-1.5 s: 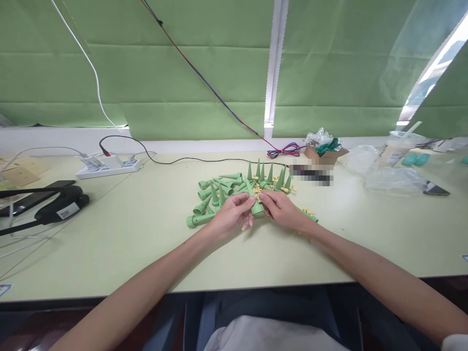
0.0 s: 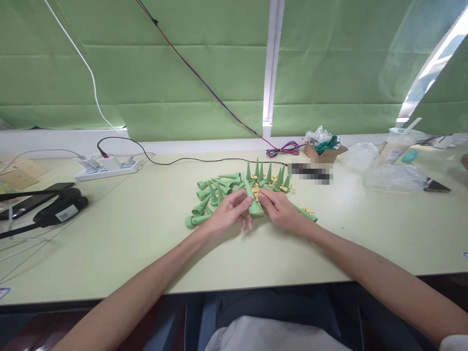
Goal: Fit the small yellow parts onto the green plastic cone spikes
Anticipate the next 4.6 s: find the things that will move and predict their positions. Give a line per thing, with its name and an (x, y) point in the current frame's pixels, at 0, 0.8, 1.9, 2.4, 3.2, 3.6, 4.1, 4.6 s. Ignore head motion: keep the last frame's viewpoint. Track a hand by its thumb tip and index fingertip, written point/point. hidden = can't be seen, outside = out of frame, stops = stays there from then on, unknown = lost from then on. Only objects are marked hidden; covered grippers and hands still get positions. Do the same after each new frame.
green plastic cone spike: (254, 204) (255, 202) (254, 205) (255, 204) (254, 204) (253, 205) (250, 210) (248, 213)
small yellow plastic part: (257, 196) (259, 200) (256, 198) (258, 198) (255, 207) (255, 206) (256, 213) (254, 218)
left hand: (258, 200)/(254, 205) (258, 208)/(248, 217) (258, 201)/(254, 209) (258, 199)/(253, 207) (256, 194)/(257, 211) (256, 195)/(253, 208) (257, 203)/(253, 206) (251, 201)/(248, 193)
right hand: (258, 195)/(268, 208) (255, 194)/(270, 211) (257, 199)/(268, 209) (254, 200)/(268, 207) (248, 213)/(265, 212) (248, 212)/(263, 211) (263, 186)/(269, 196) (262, 191)/(264, 197)

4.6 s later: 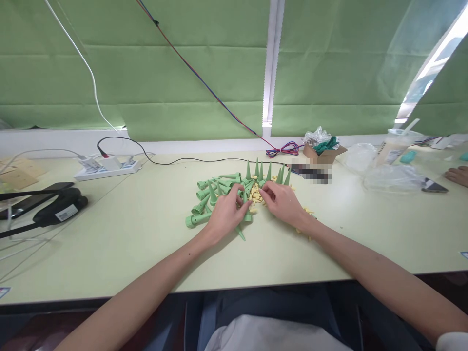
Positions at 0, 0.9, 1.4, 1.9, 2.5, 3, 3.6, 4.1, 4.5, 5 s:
small yellow plastic part: hidden hidden hidden hidden hidden (262, 191) (254, 195) (254, 199) (254, 198) (254, 193)
left hand: (251, 201)/(248, 193) (243, 195)/(246, 197) (243, 199)/(245, 191) (242, 199)/(245, 191) (243, 200)/(245, 191) (245, 199)/(247, 190) (259, 209)/(259, 207) (257, 206)/(256, 210) (253, 202)/(256, 203) (250, 201)/(255, 201)
right hand: (261, 191)/(264, 197) (265, 193)/(259, 188) (266, 199)/(260, 200) (267, 199)/(263, 198) (270, 199)/(264, 198) (267, 193)/(261, 193) (257, 195)/(255, 195) (257, 197)/(256, 197) (257, 195)/(256, 194) (257, 192)/(254, 190)

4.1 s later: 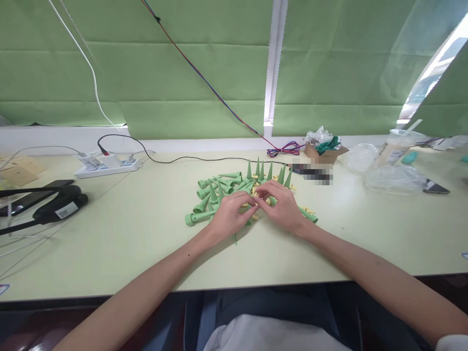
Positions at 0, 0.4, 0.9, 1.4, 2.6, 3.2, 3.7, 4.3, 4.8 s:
green plastic cone spike: (249, 215) (249, 215) (249, 215) (249, 215) (249, 215) (252, 218) (248, 209) (236, 198) (235, 198)
small yellow plastic part: (255, 217) (255, 217) (255, 217) (255, 217) (255, 217) (260, 220) (258, 210) (247, 193) (248, 193)
left hand: (258, 205)/(257, 209) (254, 202)/(257, 202) (251, 200)/(256, 201) (252, 198)/(255, 201) (253, 203)/(250, 205) (257, 212)/(254, 224) (254, 207)/(257, 206) (242, 192)/(250, 189) (242, 192)/(249, 188)

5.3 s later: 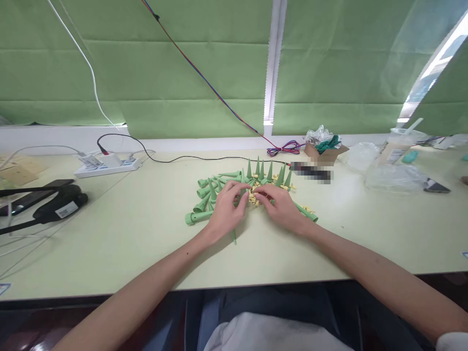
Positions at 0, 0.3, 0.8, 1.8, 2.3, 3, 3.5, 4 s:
left hand: (249, 193)/(253, 189) (251, 200)/(254, 188) stops
right hand: (257, 194)/(253, 197) (258, 193)/(254, 196) (256, 194)/(253, 198) (257, 190)/(264, 207) (255, 198)/(253, 195) (256, 193)/(265, 206) (255, 197)/(254, 200) (255, 197)/(254, 197)

